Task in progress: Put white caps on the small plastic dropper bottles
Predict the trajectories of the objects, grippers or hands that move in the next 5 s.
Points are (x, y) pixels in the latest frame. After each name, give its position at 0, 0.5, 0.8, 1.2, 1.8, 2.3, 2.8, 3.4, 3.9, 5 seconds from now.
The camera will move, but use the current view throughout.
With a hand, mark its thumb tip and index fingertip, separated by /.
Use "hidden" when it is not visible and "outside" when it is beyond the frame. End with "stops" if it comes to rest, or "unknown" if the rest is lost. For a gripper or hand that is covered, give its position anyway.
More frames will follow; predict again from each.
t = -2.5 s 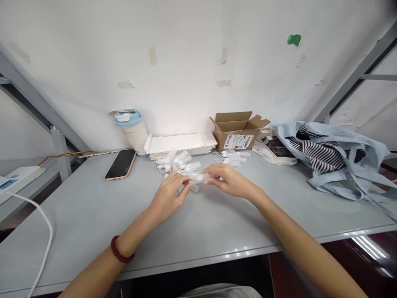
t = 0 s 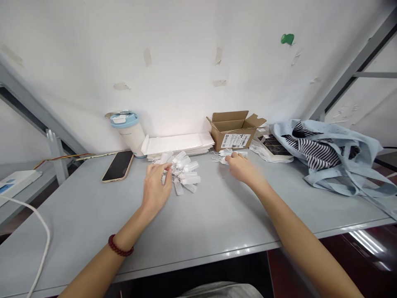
small clear dropper bottle with white cap: hidden (213, 167) (206, 169) (202, 173) (199, 176) (198, 174) (198, 174) (198, 176) (194, 181) (197, 177)
left hand: (171, 170)/(174, 166) (175, 172)/(179, 168) (180, 175)/(183, 168) (179, 175)/(184, 171) (182, 177)/(188, 176) (184, 179)/(188, 179) (184, 180)/(188, 181) (184, 182)/(188, 184) (185, 185)/(188, 189) (186, 183)/(190, 186)
right hand: (233, 167)/(229, 164) (215, 169)/(213, 168) (209, 169)/(204, 170) (208, 172)/(201, 174) (205, 174)/(199, 176) (204, 171)/(200, 174) (204, 171)/(200, 174) (202, 174)/(200, 175) (198, 179)/(197, 180) (200, 174)/(199, 176)

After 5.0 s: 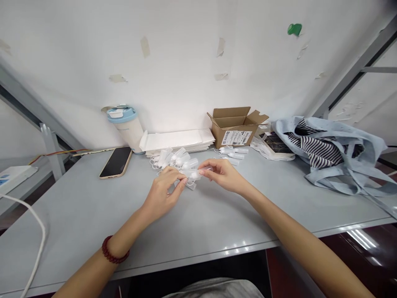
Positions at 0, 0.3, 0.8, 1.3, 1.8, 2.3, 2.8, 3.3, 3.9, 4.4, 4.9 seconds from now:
small clear dropper bottle with white cap: (232, 161) (232, 161) (232, 161) (232, 161) (232, 161) (230, 160) (229, 160) (226, 164) (217, 169) (209, 167) (204, 175)
left hand: (185, 180)/(189, 184) (186, 182)/(190, 187) (188, 183)/(190, 186) (186, 180)/(189, 182) (186, 181)/(190, 185) (171, 167)/(173, 169) (165, 165)/(167, 158) (171, 169)/(173, 163) (174, 170)/(177, 166) (176, 171)/(179, 167) (181, 174)/(184, 174)
right hand: (200, 171)/(198, 173) (199, 173)/(197, 176) (199, 173)/(197, 176) (200, 170)/(198, 172) (197, 174)/(197, 177) (208, 162)/(206, 155) (231, 163)/(227, 158) (225, 168)/(223, 162) (220, 173)/(217, 170) (211, 172)/(211, 170) (205, 181)/(205, 178)

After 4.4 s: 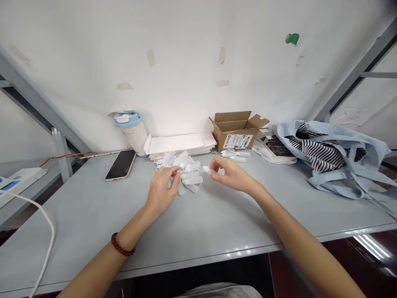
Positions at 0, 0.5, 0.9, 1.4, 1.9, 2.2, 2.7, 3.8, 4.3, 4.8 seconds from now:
small clear dropper bottle with white cap: (211, 170) (207, 178) (205, 180) (205, 179) (205, 180) (203, 181) (204, 180) (204, 177) stops
left hand: (179, 174)/(182, 170) (184, 177)/(187, 176) (188, 181)/(192, 181) (187, 180)/(192, 181) (187, 181)/(191, 183) (187, 181)/(191, 182) (187, 181)/(191, 184) (188, 181)/(193, 183) (186, 179)/(189, 178) (187, 182)/(189, 188)
right hand: (213, 175)/(213, 172) (207, 184)/(208, 181) (207, 185)/(206, 182) (208, 183)/(207, 180) (208, 185)/(206, 183) (207, 186)/(206, 186) (207, 184)/(206, 185) (203, 183)/(202, 177) (204, 177)/(198, 175) (202, 179)/(197, 175)

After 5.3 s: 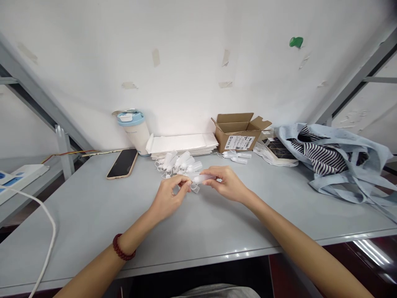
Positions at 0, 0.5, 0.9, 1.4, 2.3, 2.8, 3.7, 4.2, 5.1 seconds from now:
small clear dropper bottle with white cap: (202, 179) (202, 177) (202, 175) (200, 178) (198, 178) (169, 183) hidden hidden hidden
small clear dropper bottle with white cap: (239, 160) (239, 160) (239, 160) (239, 160) (239, 160) (237, 161) (234, 162) (217, 165) (210, 175)
left hand: (190, 184)/(191, 189) (189, 181)/(191, 187) (182, 175)/(189, 180) (188, 181)/(190, 186) (187, 180)/(188, 185) (164, 164)/(163, 174) (166, 165)/(169, 173) (179, 171)/(181, 171) (188, 180)/(191, 182)
right hand: (203, 181)/(198, 178) (202, 179)/(198, 177) (203, 177)/(199, 173) (201, 181)/(197, 177) (199, 182)/(196, 178) (218, 162)/(216, 159) (235, 165)/(231, 160) (214, 165)/(211, 163) (207, 178)/(202, 175)

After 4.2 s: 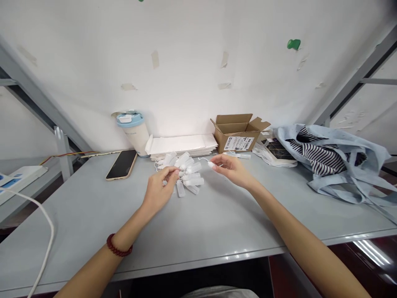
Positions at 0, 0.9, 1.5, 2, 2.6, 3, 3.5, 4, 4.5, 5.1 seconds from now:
small clear dropper bottle with white cap: (216, 166) (209, 176) (209, 175) (207, 179) (207, 179) (207, 180) (206, 181) (206, 183) (206, 184) (200, 177)
left hand: (178, 172)/(181, 172) (187, 181)/(190, 183) (188, 180)/(190, 181) (188, 178)/(190, 183) (190, 178)/(190, 187) (191, 179)/(191, 188) (192, 182)/(192, 191) (193, 185)/(192, 194) (194, 185)/(193, 194) (185, 175)/(186, 181)
right hand: (213, 166)/(210, 164) (206, 179)/(201, 176) (207, 177)/(202, 174) (205, 182)/(199, 178) (205, 182)/(199, 179) (204, 182)/(198, 179) (205, 184)/(197, 182) (204, 186)/(197, 185) (204, 188)/(197, 185) (199, 181)/(195, 177)

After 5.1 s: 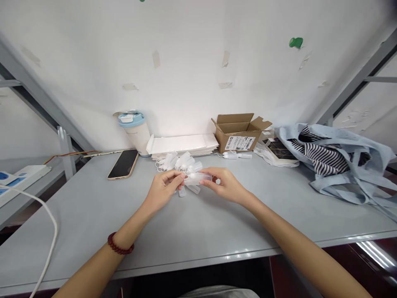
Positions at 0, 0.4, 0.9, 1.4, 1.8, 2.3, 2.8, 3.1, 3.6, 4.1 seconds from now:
small clear dropper bottle with white cap: (200, 177) (201, 176) (201, 178) (197, 179) (168, 186) stops
small clear dropper bottle with white cap: (245, 156) (245, 156) (245, 156) (245, 156) (244, 157) (242, 158) (241, 159) (232, 160) (232, 161) (216, 162)
left hand: (186, 174)/(187, 181) (183, 173)/(186, 178) (188, 178)/(186, 186) (181, 171)/(181, 178) (166, 166)/(162, 176) (163, 171)/(159, 179) (166, 170)/(165, 173) (166, 170)/(166, 171) (167, 169)/(166, 170) (175, 171)/(174, 175)
right hand: (200, 181)/(196, 176) (202, 180)/(197, 174) (201, 182)/(197, 177) (198, 184)/(196, 180) (222, 158)/(221, 158) (237, 162)/(240, 157) (240, 162)/(240, 156) (245, 161)/(244, 156) (243, 162)/(241, 161) (222, 161)/(221, 160)

